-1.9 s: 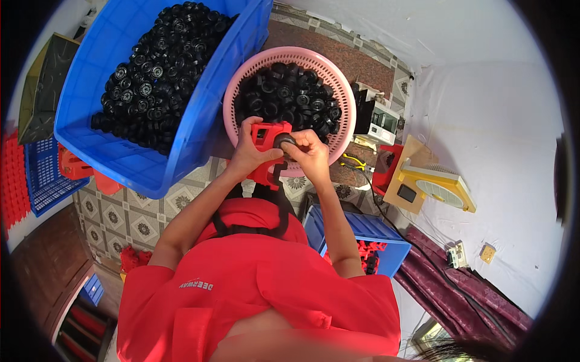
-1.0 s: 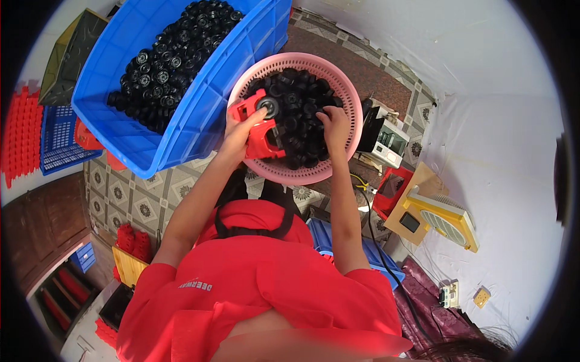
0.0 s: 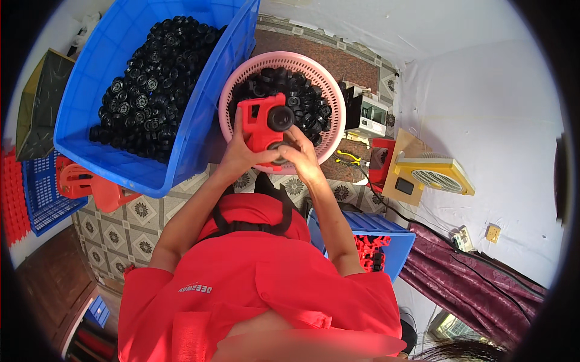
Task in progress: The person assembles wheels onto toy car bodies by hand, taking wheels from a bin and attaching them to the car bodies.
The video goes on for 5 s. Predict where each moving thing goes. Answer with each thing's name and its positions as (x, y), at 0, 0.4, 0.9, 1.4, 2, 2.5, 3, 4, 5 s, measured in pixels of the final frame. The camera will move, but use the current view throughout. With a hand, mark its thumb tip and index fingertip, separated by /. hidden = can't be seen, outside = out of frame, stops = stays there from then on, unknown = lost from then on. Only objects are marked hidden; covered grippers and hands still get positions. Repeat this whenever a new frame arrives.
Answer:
red toy car body: (264, 129) (260, 172) (254, 142) (258, 152) (254, 159) (253, 117) (264, 115) (178, 96) (136, 89)
black toy wheel: hidden hidden (299, 114) (275, 140) (266, 145) (264, 97) (279, 96) (198, 67) (145, 68)
black toy wheel: hidden hidden hidden hidden hidden (297, 114) (285, 129) (215, 124) (154, 122)
left hand: (272, 152)/(242, 105) (254, 155)/(274, 138) (260, 121)/(248, 112) (272, 144)/(252, 115) (264, 146)/(243, 126) (260, 100)/(233, 88) (277, 94)/(249, 78) (185, 72)/(165, 43) (128, 138)/(117, 70)
right hand: (279, 149)/(280, 120) (295, 140)/(294, 116) (305, 114)/(307, 103) (280, 138)/(288, 115) (290, 100)/(302, 107) (299, 117)/(303, 108) (290, 130)/(290, 119) (222, 127)/(224, 107) (154, 124)/(181, 67)

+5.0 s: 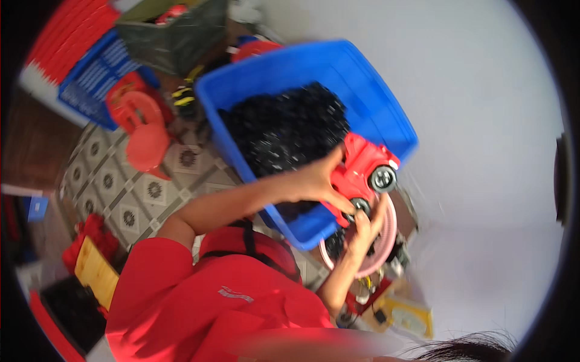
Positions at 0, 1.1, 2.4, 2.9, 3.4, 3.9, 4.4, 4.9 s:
red toy car body: hidden hidden (333, 301) (317, 256) (327, 247) (330, 251) (330, 241) (340, 234)
black toy wheel: hidden hidden hidden (349, 231) (346, 246) (338, 255) (339, 227) (353, 225)
black toy wheel: hidden hidden hidden hidden hidden hidden (357, 220) (344, 248)
left hand: (350, 210)/(356, 145) (331, 307)/(339, 294) (331, 301)/(330, 295) (319, 252)/(321, 239) (334, 248)/(333, 223) (337, 258)/(329, 223) (341, 234)/(329, 219) (354, 227)/(337, 207)
right hand: (358, 211)/(381, 187) (340, 320)/(341, 319) (325, 315)/(339, 314) (350, 229)/(359, 226) (348, 247)/(352, 241) (338, 252)/(348, 235) (354, 223)/(359, 217) (346, 249)/(348, 241)

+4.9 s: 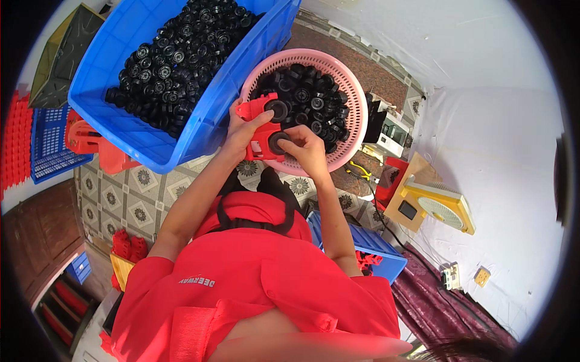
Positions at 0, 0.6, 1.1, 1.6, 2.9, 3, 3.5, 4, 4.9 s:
red toy car body: (262, 129) (273, 134) (278, 155) (256, 167) (263, 158) (266, 149) (271, 122) (278, 113) (291, 96)
black toy wheel: (280, 143) (289, 151) hidden hidden hidden hidden hidden hidden hidden
black toy wheel: hidden hidden hidden hidden (276, 146) (276, 133) (283, 104) (294, 96) (319, 76)
black toy wheel: hidden hidden hidden hidden hidden hidden (322, 107) (300, 130) (317, 123)
left hand: (270, 111)/(248, 98) (284, 153)/(258, 108) (221, 119)/(269, 130) (242, 157)/(267, 138) (273, 148)/(258, 124) (275, 135)/(260, 119) (281, 105)/(264, 92) (291, 95)/(262, 78) (289, 113)/(243, 48)
right hand: (281, 144)/(284, 132) (289, 150)/(288, 130) (297, 180)/(289, 142) (300, 106)/(299, 89) (292, 119)/(288, 118) (314, 99)/(326, 97) (316, 111)/(327, 104) (306, 129)/(312, 123) (317, 121)/(324, 86)

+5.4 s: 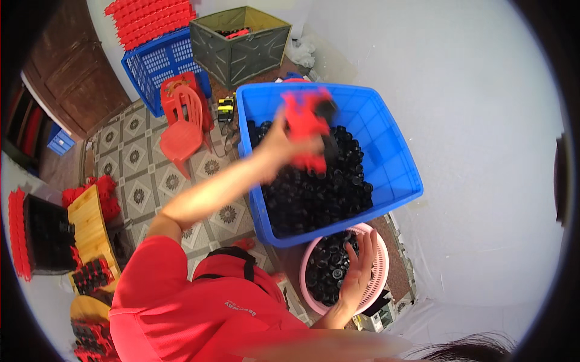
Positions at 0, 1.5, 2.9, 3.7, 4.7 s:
red toy car body: hidden outside (306, 278) (305, 285) (328, 265)
black toy wheel: hidden hidden (323, 278) (320, 281) (344, 262)
left hand: (321, 146)/(301, 108) outside (323, 273)/(323, 269) (319, 281)/(318, 264) (345, 264)/(332, 237)
right hand: (357, 274)/(370, 234) outside (321, 286)/(326, 278) (336, 276)/(344, 268) (334, 280)/(340, 272)

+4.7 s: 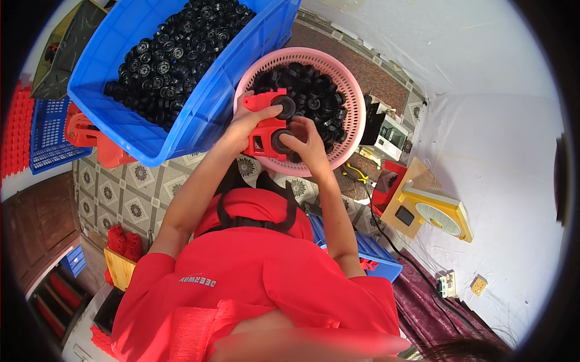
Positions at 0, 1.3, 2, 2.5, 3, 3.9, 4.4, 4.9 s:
red toy car body: (266, 125) (250, 134) (260, 134) (244, 156) (251, 124) (261, 102) hidden hidden
black toy wheel: hidden (303, 123) (280, 122) (258, 139) (262, 105) (297, 90) hidden hidden
black toy wheel: hidden hidden hidden hidden (298, 110) (290, 148) hidden hidden
left hand: (278, 111)/(251, 92) (247, 114)/(246, 104) (271, 127)/(253, 104) (251, 141)/(240, 127) (256, 109)/(238, 100) (273, 166)/(215, 76) unknown
right hand: (283, 136)/(289, 121) (303, 122)/(310, 120) (285, 122)/(286, 111) (267, 139)/(264, 121) (304, 112)/(306, 104) (288, 146)/(307, 84) (217, 151)/(219, 128) (278, 213)/(291, 210)

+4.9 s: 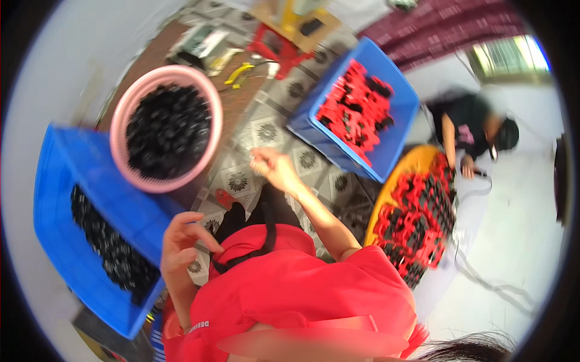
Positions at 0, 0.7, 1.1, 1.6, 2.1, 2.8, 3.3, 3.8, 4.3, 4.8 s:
red toy car body: hidden (357, 133) (365, 117) (223, 191) (194, 194) (202, 187) (186, 177) (167, 166) (166, 169) (190, 193)
black toy wheel: hidden hidden hidden hidden (194, 105) (200, 172) (172, 165) (155, 151) (153, 155) hidden
left hand: (195, 255)/(200, 212) (322, 179)/(315, 172) (340, 162)/(332, 149) (202, 210)/(201, 185) (169, 197)/(176, 180) (198, 179)/(179, 179) (175, 171)/(170, 165) (153, 156)/(144, 174) (180, 163)/(159, 174) (151, 206)/(176, 162)
right hand: (253, 165)/(255, 152) (349, 125)/(352, 117) (373, 122)/(378, 127) (261, 152)/(258, 150) (196, 111)/(193, 107) (194, 171)/(178, 159) (183, 109)/(182, 109) (180, 149)/(176, 145) (175, 156)/(166, 145) (202, 162)/(160, 168)

